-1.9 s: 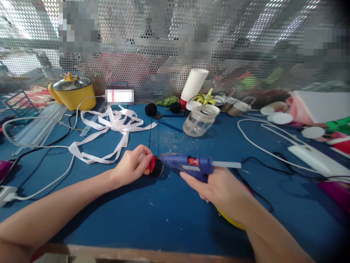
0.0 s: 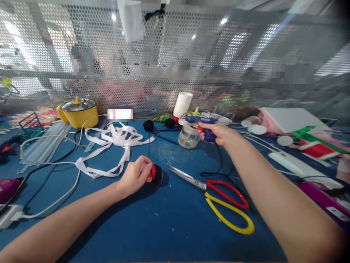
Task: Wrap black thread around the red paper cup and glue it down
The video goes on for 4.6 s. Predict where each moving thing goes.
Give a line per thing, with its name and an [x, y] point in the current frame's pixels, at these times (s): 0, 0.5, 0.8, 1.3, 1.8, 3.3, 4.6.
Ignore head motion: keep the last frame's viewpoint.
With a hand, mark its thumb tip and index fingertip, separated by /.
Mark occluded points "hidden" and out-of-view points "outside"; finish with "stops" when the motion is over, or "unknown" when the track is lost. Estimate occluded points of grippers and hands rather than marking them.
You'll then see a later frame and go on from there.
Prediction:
red paper cup wrapped in black thread: [154, 174] [155, 174] [155, 174] [155, 175] [152, 177] [161, 184] [153, 172]
left hand: [150, 164]/[150, 166] [150, 165]/[150, 167] [151, 166]/[151, 167] [151, 166]/[151, 167] [152, 162]/[149, 166] [156, 175]/[156, 176] [149, 158]/[149, 160]
right hand: [196, 119]/[199, 129] [206, 122]/[203, 135] [202, 128]/[203, 130] [155, 151]/[155, 157] [164, 151]/[163, 157] [157, 157]/[160, 165] [160, 150]/[158, 164]

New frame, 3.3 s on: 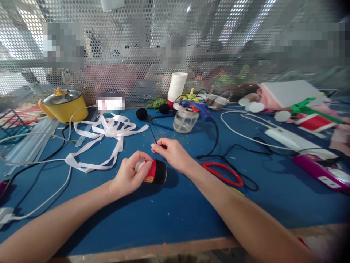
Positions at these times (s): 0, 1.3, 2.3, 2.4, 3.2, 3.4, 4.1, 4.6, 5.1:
blue hot glue gun: [197, 109] [197, 109] [197, 109] [197, 109] [197, 109] [197, 109] [197, 109] [197, 109] [202, 97]
red paper cup wrapped in black thread: [155, 172] [146, 161] [148, 160] [149, 163] [153, 171] [153, 172] [153, 169] [148, 165] [147, 163]
ball of black thread: [142, 114] [142, 114] [142, 114] [142, 114] [142, 114] [138, 122] [136, 111] [138, 107] [138, 107]
left hand: [149, 163]/[150, 164] [141, 147]/[142, 149] [148, 153]/[150, 147] [149, 154]/[153, 151] [152, 156]/[152, 162] [151, 156]/[153, 162] [151, 154]/[153, 161] [146, 151]/[148, 157] [143, 152]/[147, 157]
right hand: [150, 144]/[153, 152] [153, 137]/[152, 151] [153, 140]/[148, 142] [153, 132]/[144, 141] [135, 100]/[136, 110] [141, 120]/[143, 119] [141, 112]/[143, 108] [201, 100]/[200, 104] [199, 108]/[200, 111]

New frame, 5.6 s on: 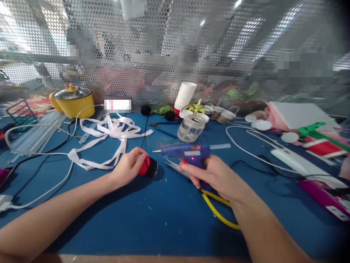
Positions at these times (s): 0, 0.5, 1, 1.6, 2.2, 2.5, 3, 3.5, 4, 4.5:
blue hot glue gun: [189, 153] [181, 169] [180, 169] [181, 168] [183, 168] [182, 169] [182, 170] [181, 165] [180, 164] [182, 167]
right hand: [180, 165]/[185, 172] [174, 175]/[176, 182] [177, 175]/[172, 179] [175, 175]/[172, 178] [176, 175]/[174, 178] [177, 174]/[175, 181] [176, 177]/[175, 181] [174, 172]/[173, 176] [173, 170]/[173, 175] [176, 173]/[176, 179]

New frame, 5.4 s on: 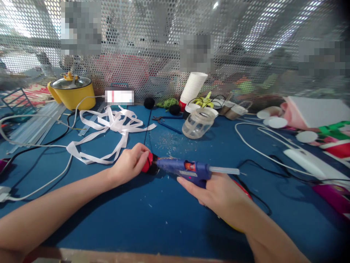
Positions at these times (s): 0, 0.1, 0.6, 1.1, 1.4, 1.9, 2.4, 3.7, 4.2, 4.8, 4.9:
blue hot glue gun: [187, 169] [187, 167] [185, 171] [185, 160] [188, 162] [189, 164] [188, 161] [218, 112] [215, 115] stops
left hand: [147, 153]/[148, 155] [147, 153]/[148, 155] [147, 154]/[148, 155] [147, 156]/[150, 156] [147, 156]/[150, 156] [147, 154]/[149, 155] [147, 154]/[149, 155] [147, 154]/[150, 156] [148, 155]/[150, 156] [148, 160]/[153, 159] [148, 161]/[153, 160]
right hand: [180, 176]/[179, 180] [179, 175]/[178, 179] [182, 182]/[177, 181] [177, 168]/[193, 185] [179, 170]/[197, 188] [180, 175]/[195, 191] [178, 172]/[194, 188] [206, 116]/[208, 121] [222, 106]/[213, 126] unknown

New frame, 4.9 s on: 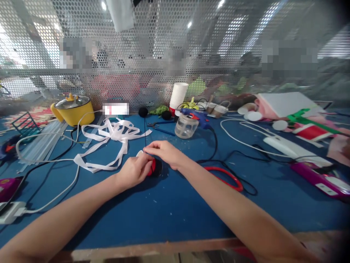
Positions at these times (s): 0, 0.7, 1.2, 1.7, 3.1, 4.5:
red paper cup wrapped in black thread: [153, 167] [152, 169] [157, 172] [157, 172] [159, 172] [150, 164]
left hand: [149, 162]/[153, 161] [148, 156]/[149, 157] [152, 162]/[154, 161] [151, 163]/[154, 162] [149, 167]/[155, 163] [147, 153]/[147, 157]
right hand: [144, 149]/[146, 152] [159, 143]/[161, 145] [157, 147]/[159, 149] [157, 148]/[158, 151] [154, 154]/[155, 159] [200, 108]/[204, 114]

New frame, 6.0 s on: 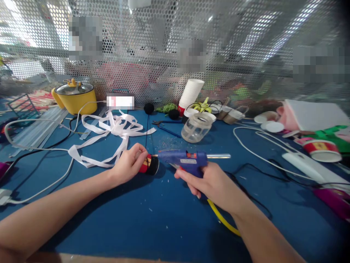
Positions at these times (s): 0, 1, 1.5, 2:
blue hot glue gun: [187, 159] [183, 167] stops
right hand: [176, 170]/[178, 177] [176, 176]/[178, 182] stops

